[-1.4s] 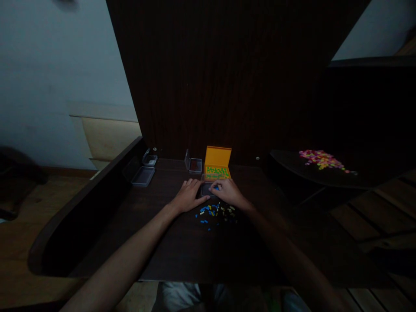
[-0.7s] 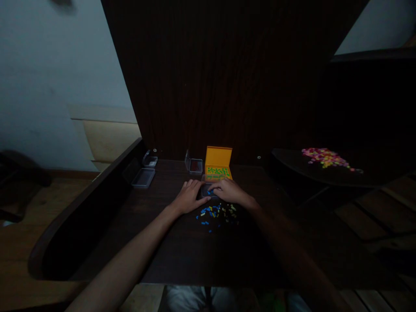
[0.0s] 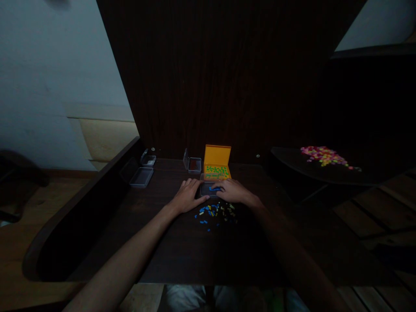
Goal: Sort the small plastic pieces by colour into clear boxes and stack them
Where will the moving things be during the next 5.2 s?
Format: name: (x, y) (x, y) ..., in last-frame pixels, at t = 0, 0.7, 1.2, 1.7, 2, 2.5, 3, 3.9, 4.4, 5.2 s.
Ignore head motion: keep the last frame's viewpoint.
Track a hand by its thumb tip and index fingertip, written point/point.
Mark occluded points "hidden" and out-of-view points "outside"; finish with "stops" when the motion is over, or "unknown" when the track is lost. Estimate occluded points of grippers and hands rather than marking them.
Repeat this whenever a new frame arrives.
small blue plastic piece: hidden hidden (209, 208) (209, 210) (210, 211) (217, 198) (207, 207) (210, 201) (211, 189) (206, 191)
right hand: (218, 192)/(210, 189) (211, 212)/(205, 205) (209, 210)/(207, 206) (210, 212)/(208, 209) (211, 214)/(209, 210) (219, 203)/(216, 204) (208, 210)/(206, 208) (211, 203)/(209, 203) (212, 190)/(210, 189) (207, 191)/(203, 190)

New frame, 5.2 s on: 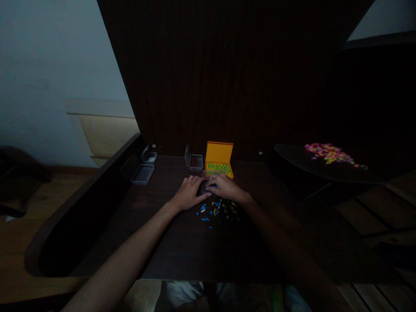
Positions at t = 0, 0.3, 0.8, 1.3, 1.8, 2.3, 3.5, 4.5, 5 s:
small blue plastic piece: hidden hidden (204, 206) (204, 206) (204, 206) (204, 206) (203, 209) (208, 186) (206, 188)
right hand: (209, 188)/(205, 188) (213, 185)/(206, 185) (217, 185)/(211, 187) (220, 187)/(212, 187) (214, 195)/(209, 197) (209, 206)/(203, 206) (206, 211)/(203, 209) (210, 187)/(206, 186) (207, 188)/(207, 187)

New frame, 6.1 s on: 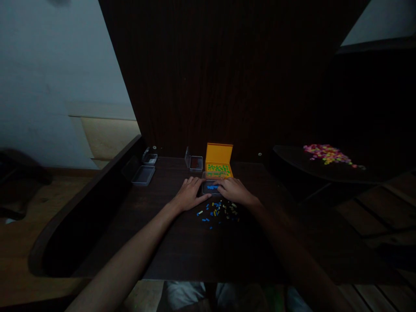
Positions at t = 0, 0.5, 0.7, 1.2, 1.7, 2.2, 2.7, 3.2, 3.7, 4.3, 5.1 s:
right hand: (218, 187)/(213, 185) (218, 187)/(211, 186) (216, 188)/(208, 187) (220, 186)/(212, 184) (230, 205)/(228, 206) (225, 202)/(217, 201) (221, 206)/(215, 205) (223, 208)/(217, 205) (222, 207)/(220, 206) (222, 205)/(219, 205) (223, 207)/(222, 207)

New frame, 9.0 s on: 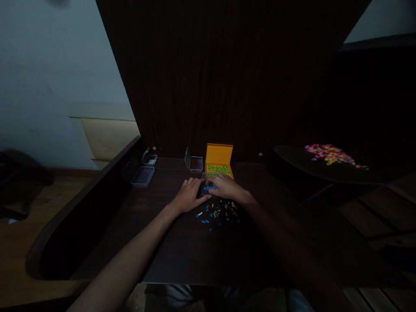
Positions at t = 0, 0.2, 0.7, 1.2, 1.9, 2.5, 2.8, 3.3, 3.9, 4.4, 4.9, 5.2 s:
right hand: (209, 190)/(207, 185) (211, 195)/(208, 193) (210, 210)/(208, 209) (211, 192)/(209, 192) (208, 189)/(205, 190) (215, 211)/(214, 210) (218, 220)/(214, 215) (214, 218)/(209, 215) (214, 214)/(212, 215) (211, 217)/(210, 218) (209, 222)/(209, 224) (209, 219)/(208, 219)

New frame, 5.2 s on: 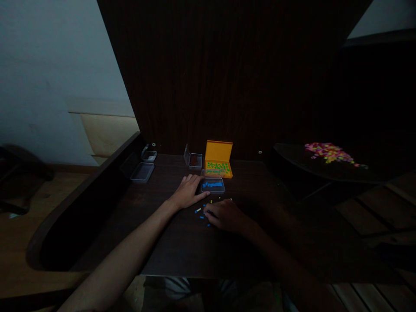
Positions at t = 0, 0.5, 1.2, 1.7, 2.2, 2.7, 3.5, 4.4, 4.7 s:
handful of small blue plastic pieces: (205, 212) (202, 215) (204, 213) (203, 213) (203, 212) (205, 212) (206, 185) stops
right hand: (207, 216)/(207, 216) (203, 217)/(202, 213) (205, 216)/(205, 214) (203, 216)/(204, 213) (204, 216)/(202, 214) (206, 217)/(205, 214) (208, 189)/(207, 188) (213, 190)/(208, 191) (212, 212)/(208, 209)

